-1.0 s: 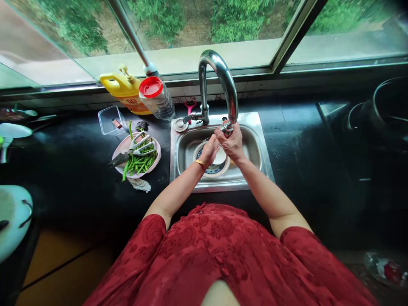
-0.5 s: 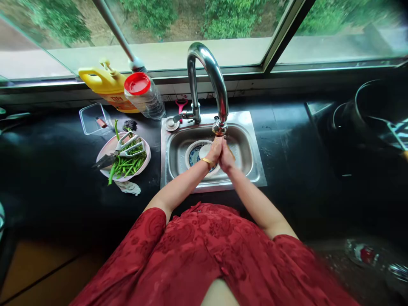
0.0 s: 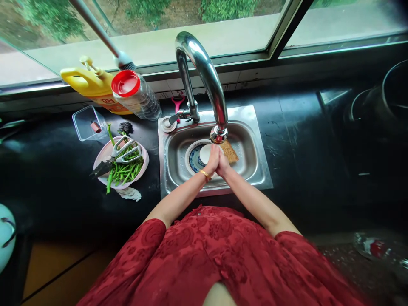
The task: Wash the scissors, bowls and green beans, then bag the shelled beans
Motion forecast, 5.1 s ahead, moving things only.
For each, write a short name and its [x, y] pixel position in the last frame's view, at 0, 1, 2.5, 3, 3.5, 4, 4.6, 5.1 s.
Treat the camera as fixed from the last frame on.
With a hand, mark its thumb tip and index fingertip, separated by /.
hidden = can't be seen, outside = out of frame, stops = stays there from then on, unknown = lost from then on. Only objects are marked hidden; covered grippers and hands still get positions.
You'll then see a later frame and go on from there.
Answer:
metal kitchen scissors: [113, 161] [113, 161] [113, 161] [113, 161] [113, 161] [120, 154] [154, 161] [223, 168]
tan loofah sponge: [229, 152] [221, 146] [239, 154] stops
white perforated colander: [201, 159] [201, 159] [205, 159] [212, 160] stops
left hand: [221, 147]/[218, 140] [215, 145]/[213, 145] [203, 156]/[201, 153] unknown
right hand: [214, 147]/[206, 144] [214, 153]/[215, 146] [222, 161]/[222, 156] unknown

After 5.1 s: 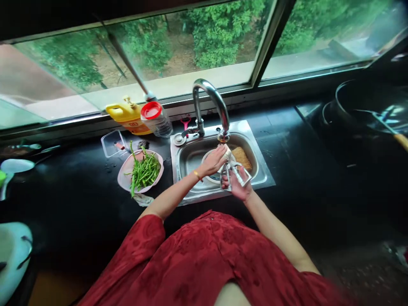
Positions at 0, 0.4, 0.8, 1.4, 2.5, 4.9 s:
metal kitchen scissors: [230, 167] [229, 169] [228, 168] [229, 170] [221, 176] [219, 177]
tan loofah sponge: [242, 159] [242, 159] [242, 159] [242, 159] [222, 158] [227, 170]
left hand: [226, 159]/[230, 150] [221, 157]/[222, 148] [221, 158]/[221, 149] [222, 161]/[224, 160] [230, 168]/[228, 173] [217, 164]/[216, 164]
right hand: [239, 165]/[225, 171] [243, 168]/[227, 175] [242, 167]/[227, 174] [241, 170]/[226, 175] [223, 163]/[220, 156] [227, 180]/[224, 179]

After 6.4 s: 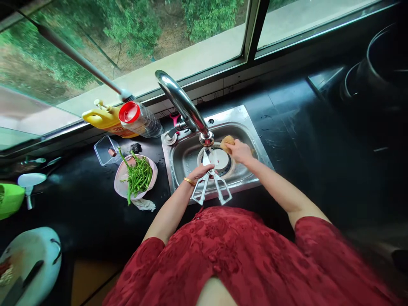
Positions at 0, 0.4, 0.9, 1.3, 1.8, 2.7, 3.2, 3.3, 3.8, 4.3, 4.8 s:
tan loofah sponge: [228, 143] [221, 147] [222, 148] [225, 144] [218, 147] [216, 152] [223, 143] [216, 155] [221, 163] [223, 163] [217, 154]
right hand: [228, 151]/[224, 145] [224, 156]/[216, 152] [223, 154]/[217, 151] [224, 152]/[219, 149] [222, 154]/[213, 151] [219, 157]/[213, 154] [224, 155]/[216, 151] [221, 158]/[213, 155] [217, 172]/[218, 161] [223, 174]/[220, 166] [220, 161]/[214, 158]

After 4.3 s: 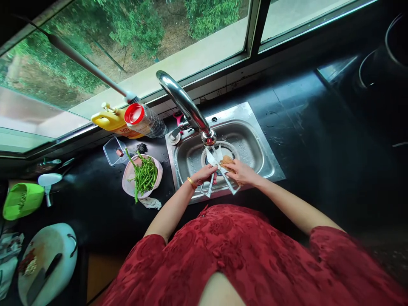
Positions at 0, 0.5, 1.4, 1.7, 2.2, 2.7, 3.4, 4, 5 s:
metal kitchen scissors: [218, 168] [217, 169] [219, 172] [217, 173] [216, 171] [217, 170] [202, 157] [201, 152] [97, 74]
tan loofah sponge: [227, 162] [221, 153] [218, 154] [223, 145] [223, 148] [228, 142] [237, 141] [221, 149] [247, 152]
left hand: [220, 166]/[217, 170] [220, 164]/[217, 170] [223, 166]/[219, 171] [223, 170]/[219, 174] [220, 167]/[217, 171] [220, 167]/[216, 171] [203, 159]/[211, 152] [204, 152]/[208, 146] [78, 77]/[91, 67]
right hand: [227, 173]/[224, 165] [223, 160]/[218, 157] [226, 155]/[220, 154] [226, 152]/[221, 153] [228, 154]/[223, 154] [229, 152]/[224, 151] [236, 151]/[231, 146] [228, 156]/[222, 151] [245, 161]/[242, 155]

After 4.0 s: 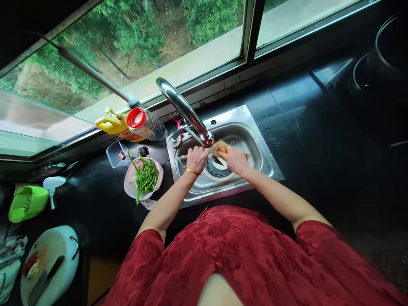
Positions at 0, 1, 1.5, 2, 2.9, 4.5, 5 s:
metal kitchen scissors: [201, 153] [97, 78] [110, 57] [115, 68] [107, 72] [99, 78] [99, 78]
tan loofah sponge: [221, 150] [241, 155] [246, 155] [250, 154] [250, 160] [240, 147] [240, 147]
pink basket of green beans: [143, 178] [143, 178] [143, 178] [143, 178] [143, 178] [222, 153] [220, 155]
left hand: [204, 153]/[208, 147] [82, 82]/[95, 72] [90, 63]/[102, 52] [113, 71]/[121, 62] [99, 51]/[87, 29] [210, 154]/[202, 144] [228, 164]/[221, 146]
right hand: [227, 156]/[221, 152] [244, 161]/[241, 156] unknown

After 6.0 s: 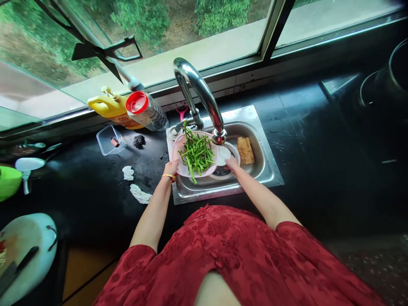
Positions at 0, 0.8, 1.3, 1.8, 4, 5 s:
tan loofah sponge: [245, 150] [245, 150] [245, 150] [245, 150] [242, 152] [227, 160]
pink basket of green beans: [195, 154] [185, 158] [185, 158] [197, 157] stops
white perforated colander: [223, 162] [222, 160] [221, 161] [233, 150] [234, 106] [234, 106]
left hand: [179, 162]/[180, 162] [169, 172]/[170, 169] [181, 175]/[179, 167] [194, 168]/[189, 161] [210, 159]/[213, 160] [216, 150]/[213, 145]
right hand: [223, 159]/[222, 156] [233, 154]/[231, 146] [233, 156]/[234, 156] [239, 151]/[239, 152] [246, 144]/[244, 142] [225, 160]/[223, 161]

